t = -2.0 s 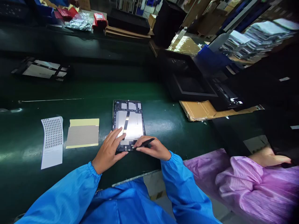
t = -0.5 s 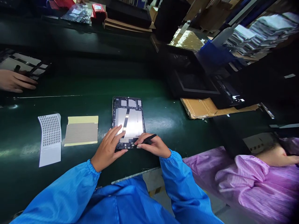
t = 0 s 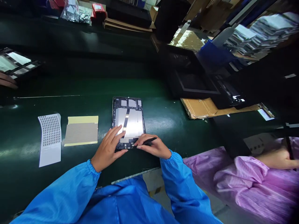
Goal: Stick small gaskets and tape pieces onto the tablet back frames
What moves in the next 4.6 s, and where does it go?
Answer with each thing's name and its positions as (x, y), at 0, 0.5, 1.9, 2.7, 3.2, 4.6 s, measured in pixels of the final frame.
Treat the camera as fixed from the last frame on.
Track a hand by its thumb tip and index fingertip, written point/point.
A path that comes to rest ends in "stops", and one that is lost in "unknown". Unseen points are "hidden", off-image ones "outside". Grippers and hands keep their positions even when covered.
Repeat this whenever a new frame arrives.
black tweezers: (148, 141) (148, 142) (61, 114) (151, 155) (147, 162) (145, 164)
white sheet of small gaskets: (50, 139) (50, 139) (65, 153) (57, 143) stops
left hand: (125, 148)/(126, 132) (126, 149)/(127, 133) (61, 128)/(57, 113) (123, 152)/(123, 149) (122, 149)/(125, 147) (123, 149)/(125, 147)
right hand: (138, 148)/(138, 147) (137, 149)/(138, 148) (50, 125)/(55, 120) (138, 149)/(141, 151) (134, 154)/(135, 156) (133, 154)/(133, 156)

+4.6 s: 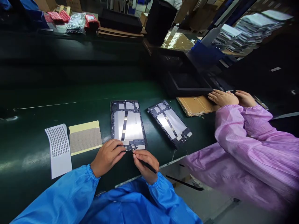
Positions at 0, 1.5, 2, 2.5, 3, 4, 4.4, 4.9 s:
black tweezers: (146, 165) (144, 168) (157, 142) (96, 97) (186, 124) (97, 120) stops
tablet back frame: (128, 125) (128, 125) (127, 126) (105, 85) (100, 88) stops
tablet back frame: (169, 123) (169, 123) (169, 123) (169, 123) (168, 126) (129, 125) stops
left hand: (124, 152)/(126, 149) (124, 152)/(128, 151) (118, 158)/(110, 140) (92, 73)/(89, 65) (146, 147)/(143, 130) (94, 139)/(95, 133) stops
right hand: (134, 156)/(134, 158) (134, 157)/(133, 159) (153, 141)/(149, 142) (91, 102)/(89, 103) (182, 120)/(182, 124) (87, 124)/(94, 125) (88, 127)/(95, 125) (86, 127)/(94, 125)

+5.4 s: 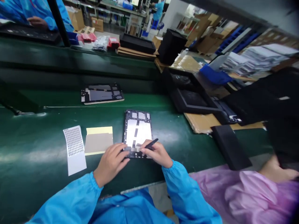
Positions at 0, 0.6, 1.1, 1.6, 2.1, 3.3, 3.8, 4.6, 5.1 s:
black tweezers: (149, 145) (148, 146) (145, 151) (116, 122) (111, 122) (157, 149) stops
left hand: (126, 156)/(128, 153) (128, 157)/(131, 155) (127, 157)/(130, 155) (106, 142)/(106, 136) (106, 142)/(107, 136) (130, 157)/(130, 142) stops
right hand: (141, 150)/(140, 151) (140, 151)/(140, 153) (138, 155)/(137, 155) (110, 125)/(112, 126) (104, 128)/(107, 129) (148, 153)/(147, 154) stops

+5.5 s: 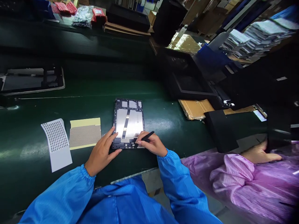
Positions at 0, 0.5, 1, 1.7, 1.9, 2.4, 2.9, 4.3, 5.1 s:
black tweezers: (146, 137) (147, 140) (149, 142) (148, 142) (149, 140) (148, 142) (149, 142) (53, 117) (72, 121)
white sheet of small gaskets: (58, 144) (58, 144) (58, 144) (58, 144) (58, 144) (58, 144) (58, 144) (66, 153) (61, 150)
right hand: (137, 142)/(137, 144) (138, 144)/(137, 146) (140, 145)/(139, 146) (138, 145)/(137, 146) (139, 144)/(138, 146) (139, 144)/(138, 146) (140, 144)/(139, 146) (39, 127)/(50, 124) (57, 129)/(66, 124)

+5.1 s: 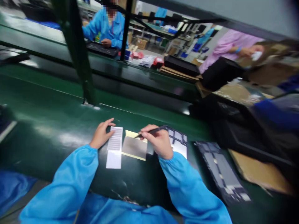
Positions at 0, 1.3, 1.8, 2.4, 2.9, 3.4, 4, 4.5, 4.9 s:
black tweezers: (150, 132) (203, 199) (202, 199) (202, 198) (211, 202) (197, 176) (175, 124) (217, 177) (204, 168)
tablet back frame: (175, 144) (175, 144) (175, 144) (175, 144) (175, 144) (177, 149) (160, 101) (147, 102) (147, 102)
tablet back frame: (221, 171) (221, 171) (221, 171) (221, 171) (221, 171) (221, 171) (221, 171) (191, 157) (172, 157)
left hand: (112, 130)/(113, 119) (170, 173)/(174, 172) (169, 173)/(175, 173) (171, 176)/(177, 176) (168, 176)/(177, 177) (163, 160)/(162, 143) (164, 99)/(158, 92) (191, 175)/(178, 156) (160, 177)/(156, 155)
right hand: (141, 134)/(141, 132) (187, 182)/(188, 184) (186, 181)/(186, 183) (188, 181)/(186, 183) (205, 190)/(196, 189) (191, 170)/(187, 168) (171, 124)/(175, 123) (216, 175)/(207, 174) (195, 167)/(192, 161)

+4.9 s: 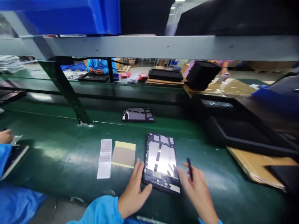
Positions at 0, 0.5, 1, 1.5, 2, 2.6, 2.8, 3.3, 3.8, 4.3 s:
black tweezers: (190, 169) (136, 142) (135, 142) (152, 146) (174, 172) (173, 173) (173, 173) (172, 174) (157, 155) (135, 140)
left hand: (146, 183)/(143, 162) (127, 158)/(131, 154) (127, 158)/(132, 153) (127, 156)/(131, 152) (151, 182)/(150, 172) (150, 181)/(149, 170) (151, 181)/(149, 170) (150, 180)/(149, 169) (123, 162)/(126, 159) (125, 157)/(128, 152)
right hand: (180, 169)/(181, 164) (130, 143)/(133, 143) (130, 143)/(133, 143) (144, 149)/(146, 149) (166, 173)/(165, 175) (165, 176)/(163, 177) (165, 176)/(163, 177) (164, 177)/(162, 178) (150, 157)/(148, 156) (130, 141)/(133, 141)

